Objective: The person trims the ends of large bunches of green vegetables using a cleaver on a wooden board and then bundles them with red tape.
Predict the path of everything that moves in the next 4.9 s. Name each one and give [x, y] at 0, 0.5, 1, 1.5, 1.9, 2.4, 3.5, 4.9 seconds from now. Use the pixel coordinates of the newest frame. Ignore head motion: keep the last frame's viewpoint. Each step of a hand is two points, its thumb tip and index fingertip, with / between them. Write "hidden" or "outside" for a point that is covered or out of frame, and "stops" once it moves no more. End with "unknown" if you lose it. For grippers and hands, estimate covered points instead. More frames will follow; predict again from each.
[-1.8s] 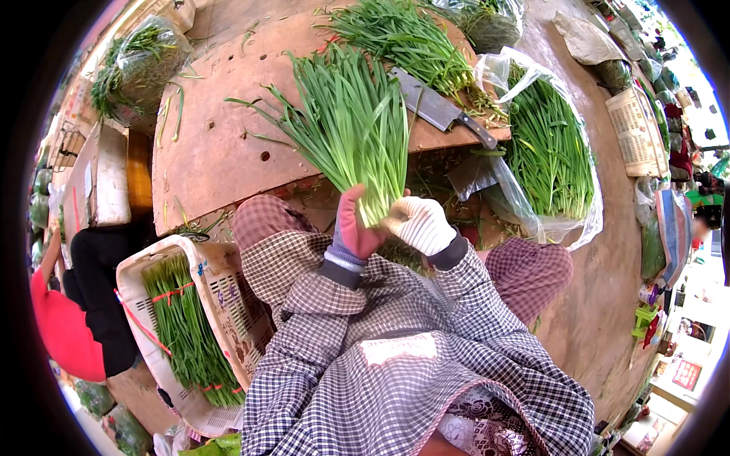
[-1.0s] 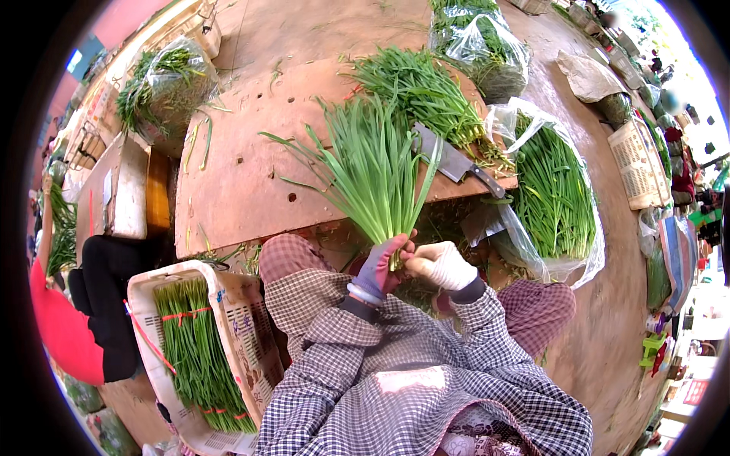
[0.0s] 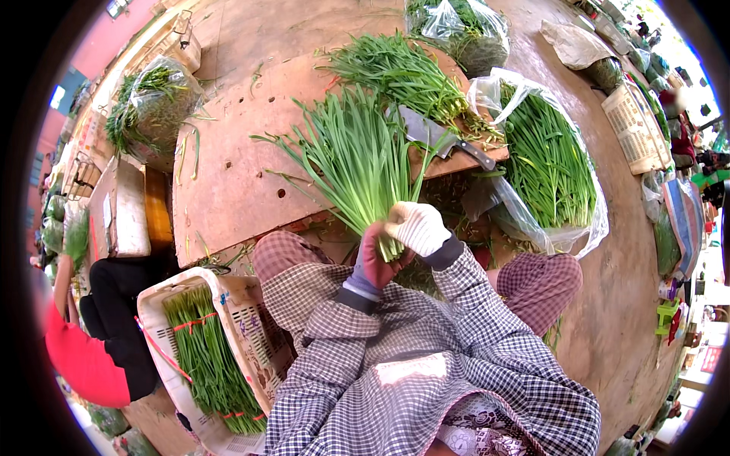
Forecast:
left hand: [374, 224]/[399, 219] [378, 229]/[399, 222] [386, 235]/[401, 223] [371, 225]/[398, 219] [383, 227]/[405, 219] [373, 224]/[396, 214] stops
right hand: [386, 224]/[394, 220] [376, 221]/[395, 211] [374, 222]/[381, 213] [399, 204]/[402, 205] [389, 212]/[405, 209] [377, 210]/[381, 206] [482, 226]/[485, 227] [409, 241]/[414, 237]

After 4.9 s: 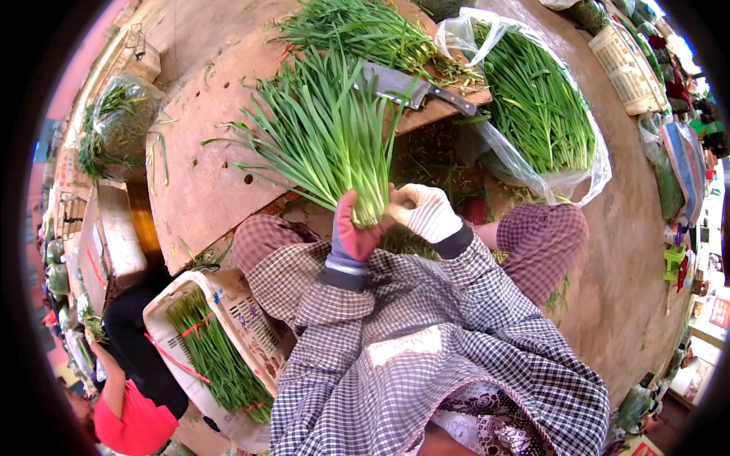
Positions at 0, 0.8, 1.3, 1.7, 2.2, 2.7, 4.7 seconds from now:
right hand: [389, 208]/[395, 202] [441, 165]/[438, 160] [378, 196]/[382, 188] [381, 194]/[381, 186] [395, 187]/[397, 174] [386, 184]/[384, 167] [371, 201]/[382, 198]

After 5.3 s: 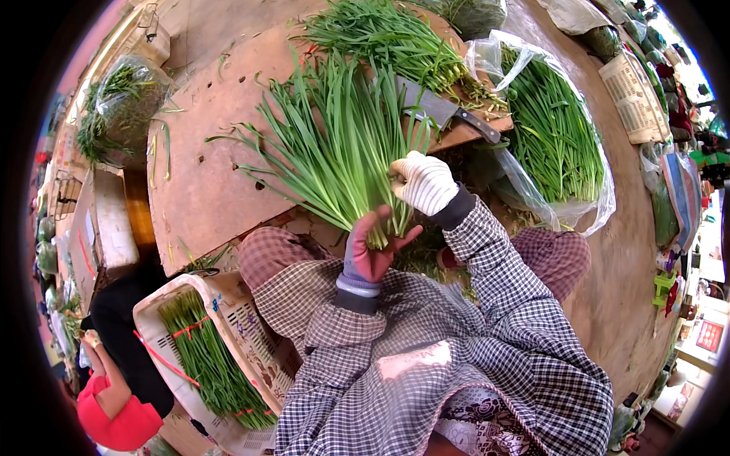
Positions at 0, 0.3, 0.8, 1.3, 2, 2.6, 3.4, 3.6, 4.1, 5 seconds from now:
left hand: [369, 219]/[381, 209] [370, 218]/[381, 211] [366, 218]/[377, 210] [373, 214]/[383, 199] [393, 215]/[396, 204] [393, 212]/[397, 209] [397, 217]/[396, 207] [386, 211]/[393, 208] [385, 211]/[391, 198] [379, 208]/[390, 201]
right hand: [398, 182]/[397, 173] [394, 178]/[394, 175] [452, 147]/[451, 144] [447, 177]/[451, 164] [395, 232]/[401, 235] [407, 221]/[401, 230] [398, 231]/[400, 229] [388, 232]/[395, 229] [410, 189]/[410, 192] [407, 207]/[406, 201]

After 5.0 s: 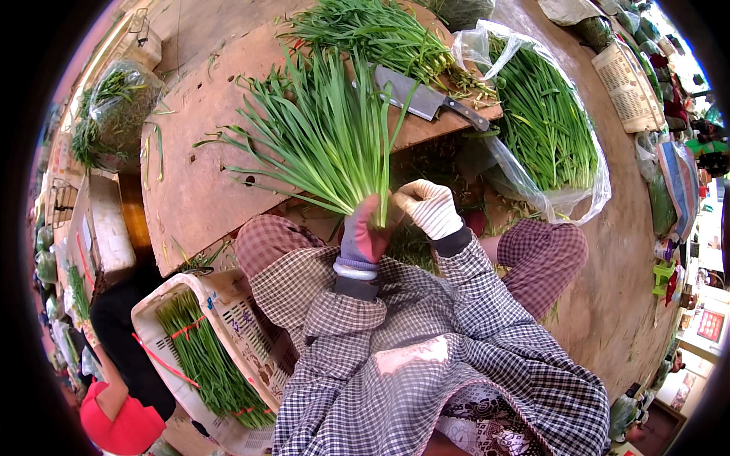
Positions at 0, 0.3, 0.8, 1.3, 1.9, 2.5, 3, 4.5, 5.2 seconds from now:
bunch of trimmed green chives: [336, 139] [333, 140] [337, 139] [329, 138] [402, 117] [387, 122] [386, 126] [458, 111] [427, 79]
strip of red tape: [297, 46] [297, 46] [297, 46] [297, 46] [297, 46] [297, 46] [297, 46] [300, 50] [239, 130]
left hand: [370, 199]/[381, 192] [365, 198]/[374, 193] [383, 200]/[386, 188] [377, 196]/[382, 192] [418, 229]/[374, 186] [404, 213]/[399, 193] [421, 226]/[401, 210] [294, 59]/[284, 56] [219, 189]/[215, 184]
right hand: [398, 197]/[397, 192] [428, 196]/[429, 196] [388, 209]/[389, 208] [436, 207]/[444, 204] [391, 193]/[392, 181] [395, 195]/[391, 187] [389, 208]/[393, 190] [469, 178]/[464, 169] [432, 142]/[427, 134]

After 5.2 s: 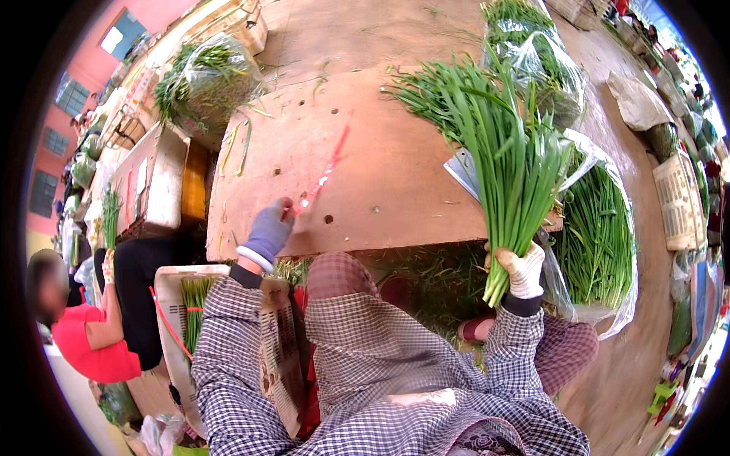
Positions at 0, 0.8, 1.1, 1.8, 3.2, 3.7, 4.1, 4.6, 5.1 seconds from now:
bunch of trimmed green chives: [510, 182] [248, 208] [192, 220] [375, 178] [354, 157] stops
strip of red tape: [330, 166] [347, 152] [369, 148] [313, 150] stops
bunch of untrimmed green chives: [439, 96] [439, 96] [439, 96] [439, 96] [495, 119] [517, 136] [535, 147] [516, 154] [518, 156]
left hand: [293, 211]/[289, 204] [242, 216]/[267, 199] [205, 250]/[231, 223] [328, 190]/[332, 162] [448, 189]/[450, 148] [513, 199]/[503, 178] [504, 179]/[510, 182] [491, 183]/[496, 187] [496, 184]/[498, 185]
right hand: [499, 247]/[496, 236] [316, 231]/[316, 216] [321, 195]/[331, 184] [324, 238]/[325, 237] [512, 172]/[534, 137] [543, 172]/[547, 154] [527, 220]/[530, 198] [516, 210]/[519, 214] [505, 200]/[513, 203]

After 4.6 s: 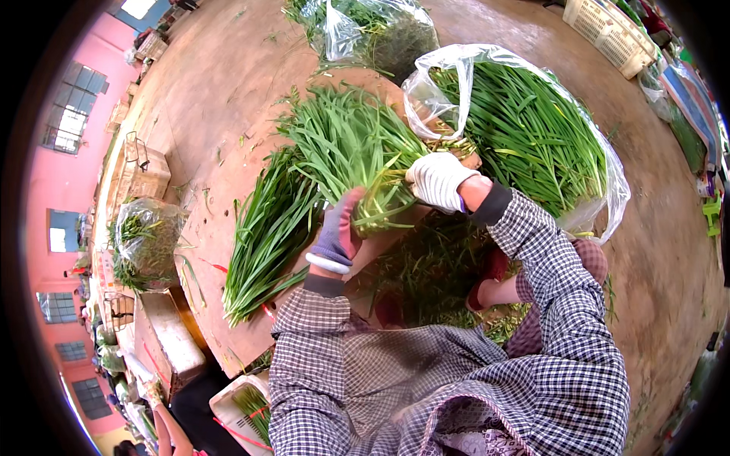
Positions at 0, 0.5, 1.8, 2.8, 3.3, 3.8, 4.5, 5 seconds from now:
bunch of untrimmed green chives: [348, 154] [344, 160] [329, 222] [258, 245] [297, 329] [349, 401] [362, 363] [317, 354]
left hand: [359, 190]/[372, 186] [358, 192]/[368, 186] [365, 252]/[366, 230] [264, 231]/[264, 207] [243, 343]/[246, 314] [367, 405]/[363, 384] [333, 369]/[336, 351] [271, 369]/[273, 355]
right hand: [415, 186]/[423, 184] [398, 184]/[409, 180] [389, 300]/[386, 273] [365, 260]/[365, 252] [469, 290]/[474, 288] [379, 316]/[380, 303] [437, 281]/[431, 269] [446, 295]/[449, 262]

